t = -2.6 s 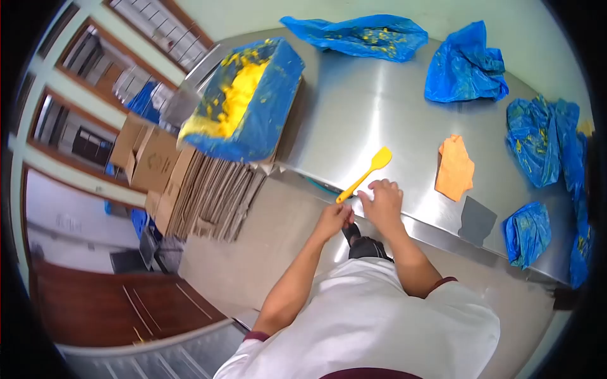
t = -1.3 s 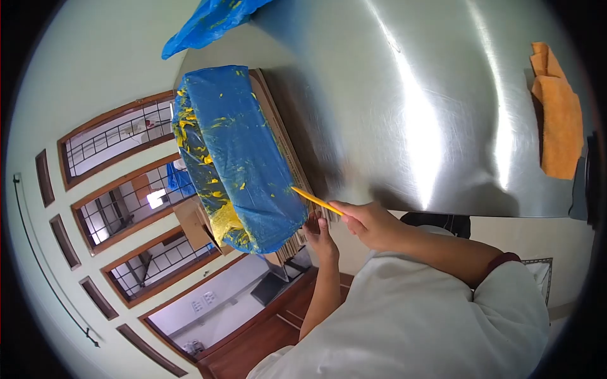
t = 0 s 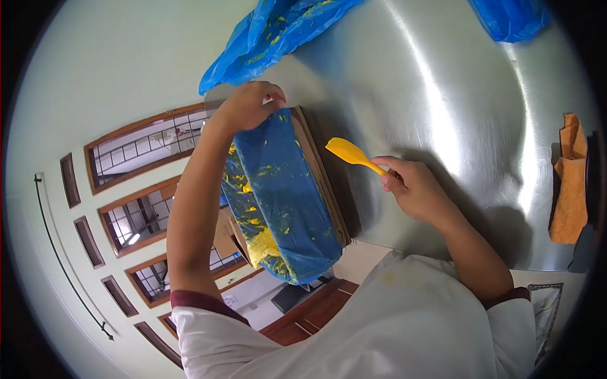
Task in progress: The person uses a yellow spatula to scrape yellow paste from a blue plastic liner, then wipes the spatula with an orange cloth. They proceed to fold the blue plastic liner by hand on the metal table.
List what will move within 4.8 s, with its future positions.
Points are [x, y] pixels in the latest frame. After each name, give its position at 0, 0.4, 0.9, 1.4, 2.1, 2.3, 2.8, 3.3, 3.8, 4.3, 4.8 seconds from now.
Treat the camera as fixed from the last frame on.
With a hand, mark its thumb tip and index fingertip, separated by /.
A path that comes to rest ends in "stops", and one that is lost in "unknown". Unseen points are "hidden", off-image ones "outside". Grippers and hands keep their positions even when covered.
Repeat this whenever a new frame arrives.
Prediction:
yellow spatula: [357, 156] [340, 114] [312, 89] [302, 91] [314, 116] [317, 118] [315, 124] [326, 164] [325, 150] [336, 157] [334, 159]
left hand: [278, 103]/[280, 102] [291, 109]/[291, 108] [285, 113]/[289, 114] [292, 111]/[294, 114] [292, 114]/[286, 114] [294, 128]/[290, 123] [300, 123]/[300, 123] [300, 125]/[299, 119] [298, 125]/[297, 122] [304, 153]/[303, 147] [319, 156]/[317, 152]
right hand: [385, 179]/[376, 162] [369, 112]/[357, 105] [339, 78]/[327, 78] [327, 76]/[314, 80] [339, 98]/[327, 103] [342, 101]/[329, 106] [342, 106]/[330, 112] [344, 144]/[340, 150] [350, 135]/[346, 138] [363, 138]/[358, 144] [357, 141]/[358, 145]

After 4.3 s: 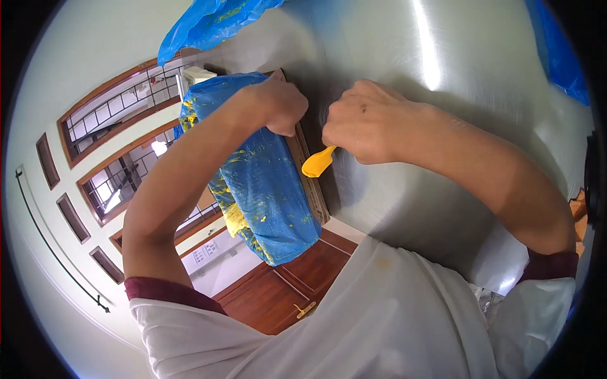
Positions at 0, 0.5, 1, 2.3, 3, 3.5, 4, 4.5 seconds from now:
yellow spatula: [322, 158] [319, 160] [331, 167] [315, 185] [285, 195] [299, 222] [286, 221] [251, 99]
left hand: [284, 134]/[283, 124] [302, 138]/[300, 130] [305, 152]/[307, 151] [306, 151]/[305, 149] [239, 155]/[233, 126] [253, 273]/[248, 269] [314, 255]/[312, 251] [343, 248]/[340, 245]
right hand: [358, 136]/[350, 140] [350, 138]/[350, 141] [360, 148]/[360, 148] [340, 173]/[343, 171] [314, 188]/[299, 185] [318, 220]/[308, 217] [304, 227]/[292, 222] [278, 113]/[284, 112]

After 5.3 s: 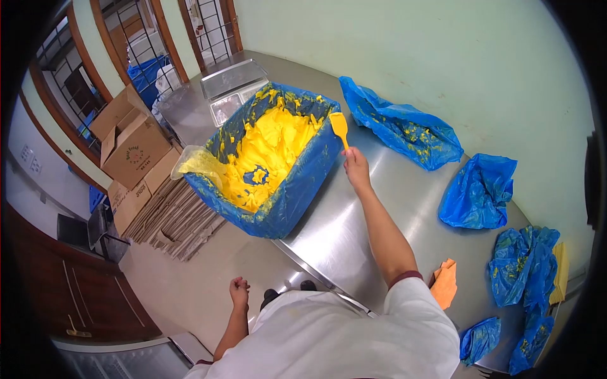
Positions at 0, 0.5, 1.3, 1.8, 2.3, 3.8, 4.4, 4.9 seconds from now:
yellow spatula: [341, 134] [335, 160] [355, 155] [322, 172] [315, 192] [310, 197] [291, 237] [259, 254]
left hand: [243, 282]/[241, 278] [231, 299]/[232, 299] [246, 274]/[248, 273] [247, 284]/[247, 282] [241, 319]/[242, 318] [194, 308]/[193, 306] [171, 281]/[173, 281] [166, 288]/[165, 289]
right hand: [347, 150]/[342, 155] [340, 179]/[334, 187] [354, 173]/[347, 181] [331, 190]/[325, 200] [316, 211]/[314, 219] [311, 218]/[306, 230] [284, 253]/[275, 259] [250, 261]/[240, 260]

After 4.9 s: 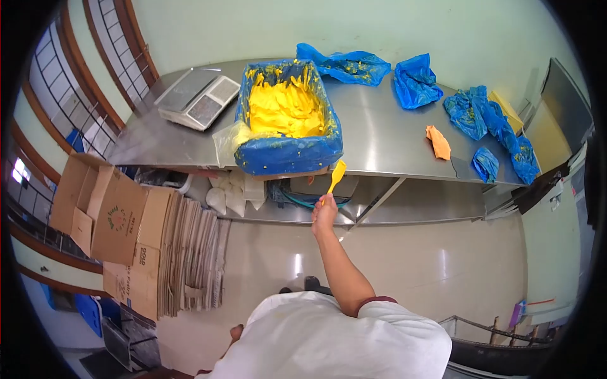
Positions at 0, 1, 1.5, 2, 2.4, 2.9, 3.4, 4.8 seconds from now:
yellow spatula: [335, 179] [296, 169] [286, 160] [317, 178] [250, 180] [256, 194] [309, 252] [298, 199]
left hand: [242, 328]/[242, 329] [188, 289]/[191, 293] [188, 288]/[191, 291] [184, 285]/[187, 287] [179, 291]/[181, 293] [186, 254]/[182, 251] [222, 172]/[216, 169] [221, 254]/[214, 255]
right hand: [331, 192]/[322, 199] [284, 180]/[277, 183] [282, 177]/[284, 183] [305, 188]/[297, 190] [249, 193]/[252, 197] [249, 208]/[249, 212] [300, 265]/[295, 270] [288, 220]/[287, 219]

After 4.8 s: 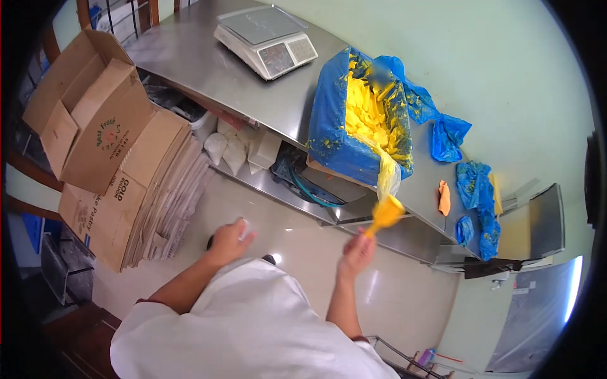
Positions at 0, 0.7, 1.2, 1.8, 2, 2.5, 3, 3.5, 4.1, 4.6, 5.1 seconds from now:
yellow spatula: [380, 220] [332, 164] [306, 105] [306, 103] [302, 108] [296, 121] [292, 128] [292, 136] [307, 162] [299, 159] [296, 163]
left hand: [254, 236]/[242, 232] [193, 207]/[189, 204] [278, 160]/[287, 164] [310, 131]/[311, 140] [301, 129]/[307, 142] [292, 140]/[306, 147] [291, 145]/[306, 149] [288, 145]/[303, 148] [287, 137]/[303, 145] [283, 138]/[300, 147] [291, 137]/[309, 149]
right hand: [364, 235]/[359, 231] [328, 185]/[332, 193] [320, 104]/[326, 105] [320, 95]/[324, 93] [314, 97]/[318, 97] [307, 111]/[310, 110] [303, 124]/[307, 122] [306, 137]/[309, 137] [314, 178]/[311, 189] [302, 175]/[301, 185] [298, 178]/[297, 189]

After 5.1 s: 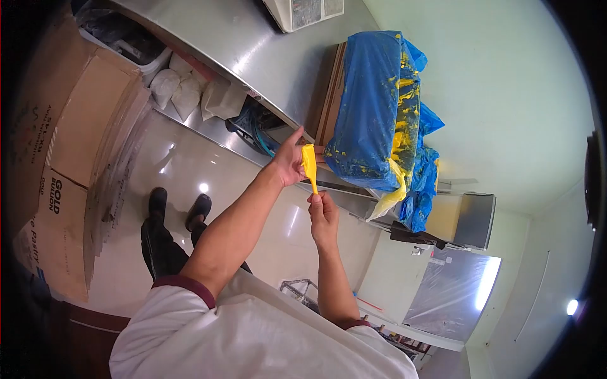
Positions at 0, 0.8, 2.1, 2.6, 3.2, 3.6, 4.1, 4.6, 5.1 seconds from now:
yellow spatula: [311, 171] [314, 163] [323, 171] [322, 169] [336, 181] [363, 190] [417, 190] [420, 29] [432, 35]
left hand: [301, 127]/[324, 150] [294, 126]/[314, 148] [295, 125]/[321, 147] [295, 128]/[320, 146] [290, 129]/[314, 150] [291, 130]/[316, 150] [291, 135]/[290, 129] [270, 34]/outside [267, 34]/[253, 2]
right hand: [315, 195]/[309, 204] [317, 186]/[312, 195] [326, 194]/[322, 202] [326, 192]/[324, 198] [339, 201]/[336, 209] [366, 209]/[363, 214] [421, 218]/[416, 220] [437, 41]/[431, 35] [447, 50]/[442, 44]

